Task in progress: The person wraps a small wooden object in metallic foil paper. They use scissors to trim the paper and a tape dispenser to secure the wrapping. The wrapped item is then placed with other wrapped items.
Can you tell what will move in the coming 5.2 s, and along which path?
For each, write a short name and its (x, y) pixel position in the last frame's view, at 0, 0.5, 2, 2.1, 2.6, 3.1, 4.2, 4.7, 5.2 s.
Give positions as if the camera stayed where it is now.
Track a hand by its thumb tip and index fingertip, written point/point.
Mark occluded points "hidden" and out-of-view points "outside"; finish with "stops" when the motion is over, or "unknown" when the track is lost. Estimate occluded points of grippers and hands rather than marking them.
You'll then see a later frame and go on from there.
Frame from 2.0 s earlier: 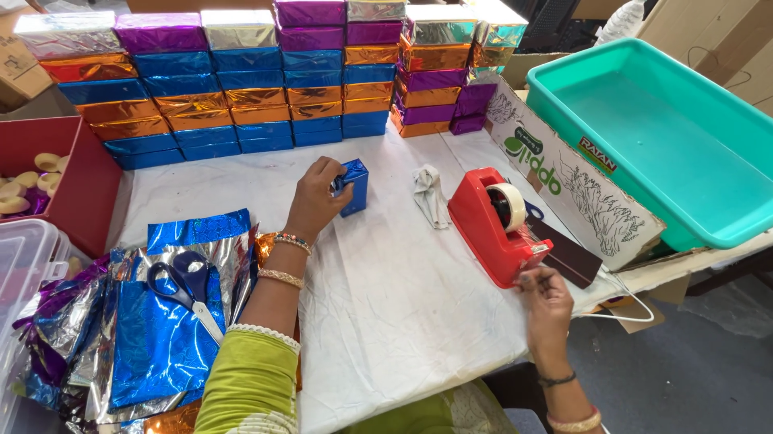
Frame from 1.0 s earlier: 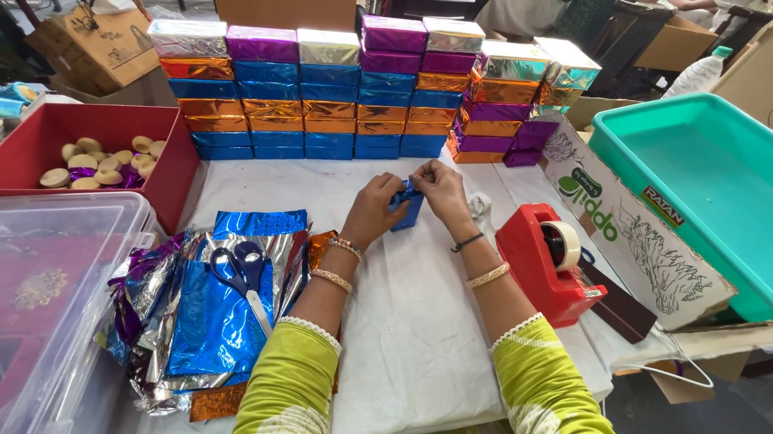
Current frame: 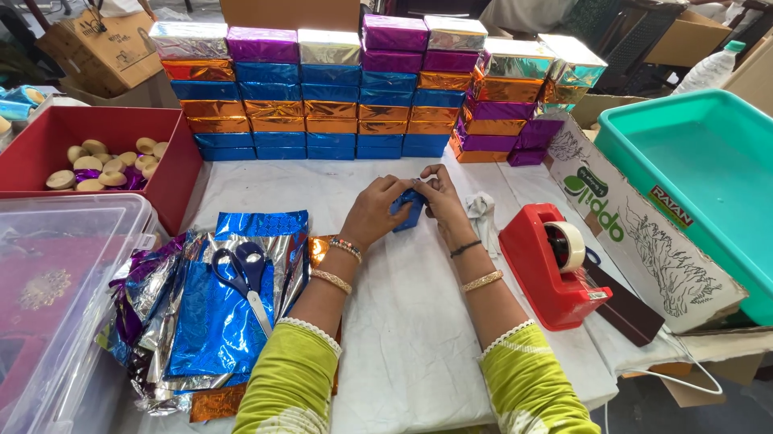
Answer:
small box wrapped in blue foil: (408, 207) (408, 202) (404, 199) (402, 201) (353, 96) (332, 17) stops
left hand: (409, 205)/(409, 181) (409, 203)/(403, 178) (395, 219)/(388, 187) (394, 222)/(390, 187) (341, 122)/(337, 78) (320, 38)/outside outside (426, 271)/(413, 262) (422, 278)/(416, 273)
right hand: (413, 180)/(423, 176) (432, 180)/(428, 184) (416, 207)/(414, 184) (413, 210)/(411, 187) (427, 183)/(408, 200) (416, 189)/(404, 202) (411, 195)/(404, 205) (393, 211)/(392, 202) (615, 158)/(640, 145)

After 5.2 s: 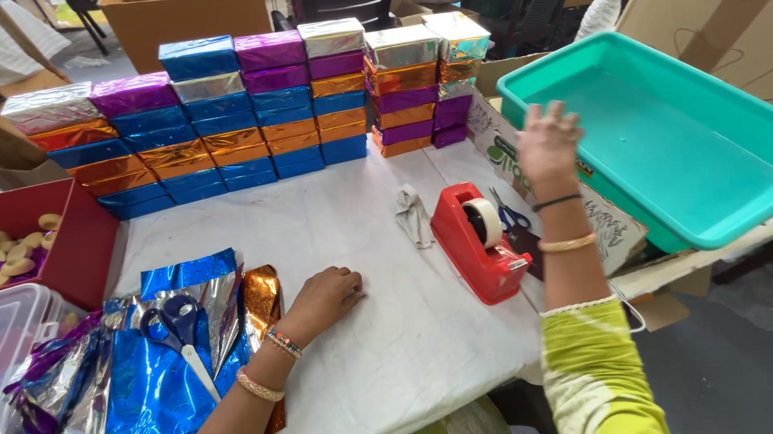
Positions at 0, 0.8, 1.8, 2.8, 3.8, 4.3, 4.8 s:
teal plastic tray: (646, 135) (702, 69) (727, 107) (494, 106) stops
wooden box with swivel lid: hidden hidden hidden hidden (387, 198) (332, 242) (312, 221)
white wiping cloth: (413, 216) (413, 216) (413, 216) (413, 216) (413, 216) (352, 218) (273, 221)
left hand: (360, 295)/(354, 292) (359, 291)/(354, 290) (359, 290)/(352, 290) (360, 287)/(353, 287) (357, 276)/(331, 228) (341, 262)/(308, 240) (298, 239)/(308, 236)
right hand: (519, 134)/(539, 116) (643, 98)/(652, 89) (689, 114)/(689, 104) (575, 178)/(588, 152) (373, 182)/(364, 176) (376, 216)/(383, 197) (308, 234)/(300, 219)

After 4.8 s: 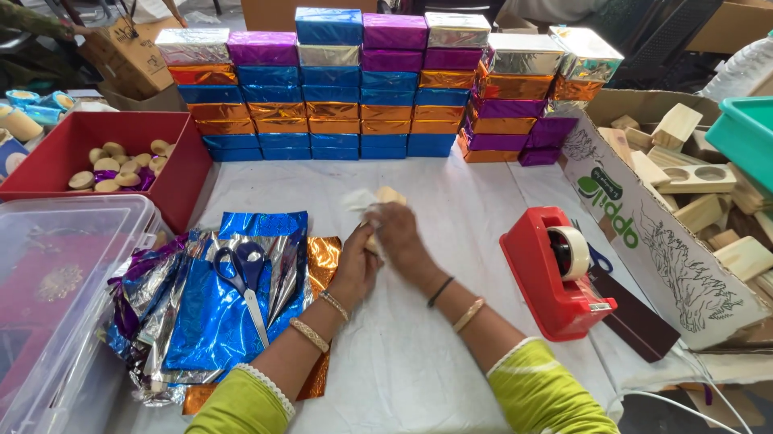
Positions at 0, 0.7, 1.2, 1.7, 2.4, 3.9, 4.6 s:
wooden box with swivel lid: (386, 211) (390, 225) (393, 232) (375, 226) (388, 234) (371, 221) (367, 217)
white wiping cloth: (361, 203) (375, 201) (411, 210) (419, 231) (410, 217) (373, 218) (364, 233)
left hand: (369, 225)/(379, 225) (403, 242)/(380, 211) (398, 242)/(379, 209) (382, 230)/(354, 208) (393, 238)/(376, 197) (345, 205)/(376, 213) (337, 208)/(361, 214)
right hand: (384, 224)/(382, 207) (413, 198)/(390, 197) (398, 205)/(390, 208) (405, 221)/(410, 226) (402, 209)/(397, 218) (375, 237)/(373, 229) (370, 252)/(372, 249)

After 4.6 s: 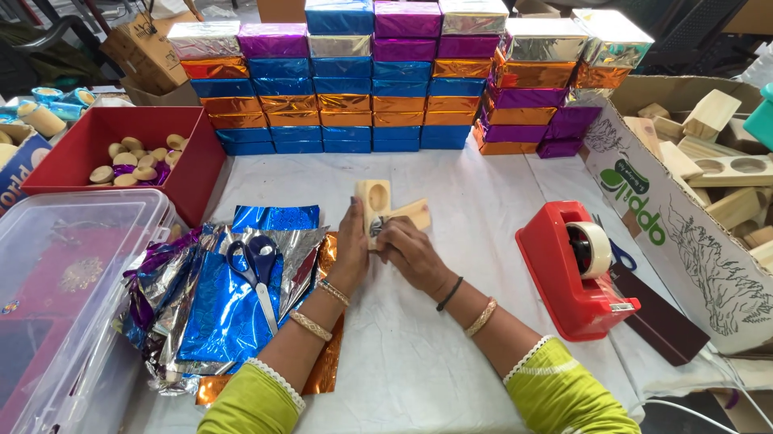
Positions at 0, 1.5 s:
wooden box with swivel lid: (382, 211) (407, 234)
white wiping cloth: (378, 227) (465, 225)
left hand: (351, 201)/(375, 208) (394, 230)/(376, 200)
right hand: (384, 246)/(386, 243) (460, 194)/(463, 196)

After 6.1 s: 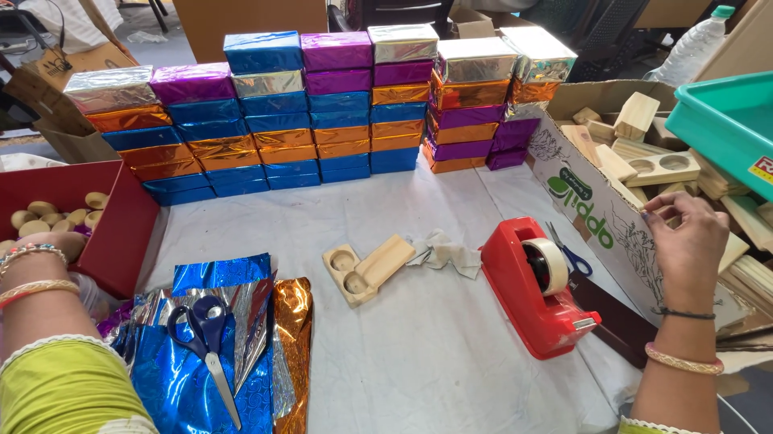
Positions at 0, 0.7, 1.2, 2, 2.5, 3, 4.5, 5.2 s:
white wiping cloth: (444, 254) (444, 254) (444, 254) (444, 254) (444, 254) (444, 254) (383, 243) (381, 254)
small round wooden cups: hidden (181, 164) (269, 209) (230, 185) (361, 253) (356, 252) (362, 244) (361, 244)
left hand: (50, 228)/(31, 224) (186, 151)/(181, 145) (274, 200)/(271, 195) (240, 174)/(236, 166) (375, 261)/(372, 237) (369, 263)/(366, 240) (374, 260)/(369, 232) (377, 261)/(372, 230)
right hand: (647, 216)/(651, 208) (645, 202)/(635, 202) (642, 209)/(648, 203) (666, 192)/(664, 189) (672, 189)/(678, 186) (636, 164)/(633, 162) (389, 232)/(386, 232) (374, 255)/(369, 231)

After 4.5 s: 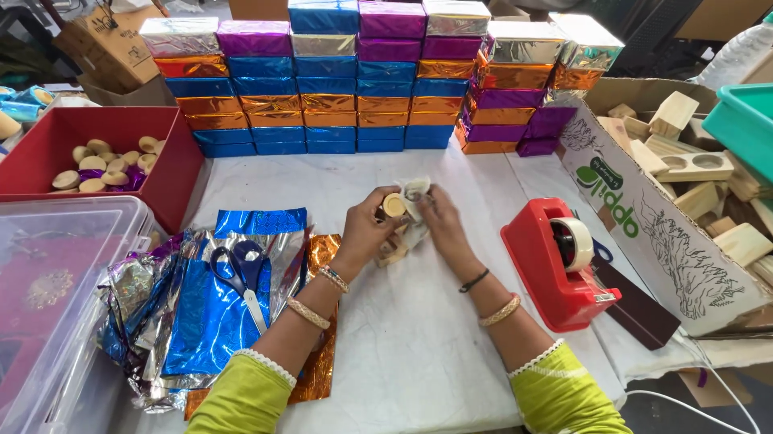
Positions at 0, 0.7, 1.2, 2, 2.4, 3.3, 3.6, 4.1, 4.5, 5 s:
wooden box with swivel lid: (391, 250) (391, 250) (391, 250) (391, 250) (391, 250) (411, 222) (411, 221) (410, 221) (393, 226) (396, 235)
white wiping cloth: (413, 207) (411, 217) (405, 222) (435, 200) (444, 200) (488, 218) stops
small round wooden cups: (394, 206) (394, 205) (379, 200) (374, 215) (382, 243) (395, 240) (395, 239) (396, 238) hidden hidden
left hand: (404, 222)/(402, 196) (408, 222)/(405, 192) (389, 211)/(388, 187) (379, 227)/(381, 201) (383, 241)/(378, 229) (390, 248)/(389, 240) (382, 239)/(390, 237) (386, 243)/(382, 216) (375, 248)/(375, 192) (382, 260)/(375, 221)
right hand: (421, 197)/(417, 199) (404, 218)/(401, 196) (407, 218)/(403, 209) (439, 194)/(434, 187) (446, 189)/(443, 185) (414, 218)/(422, 202) (417, 218)/(418, 203) (420, 212)/(434, 195) (397, 251)/(392, 207) (397, 258)/(389, 218)

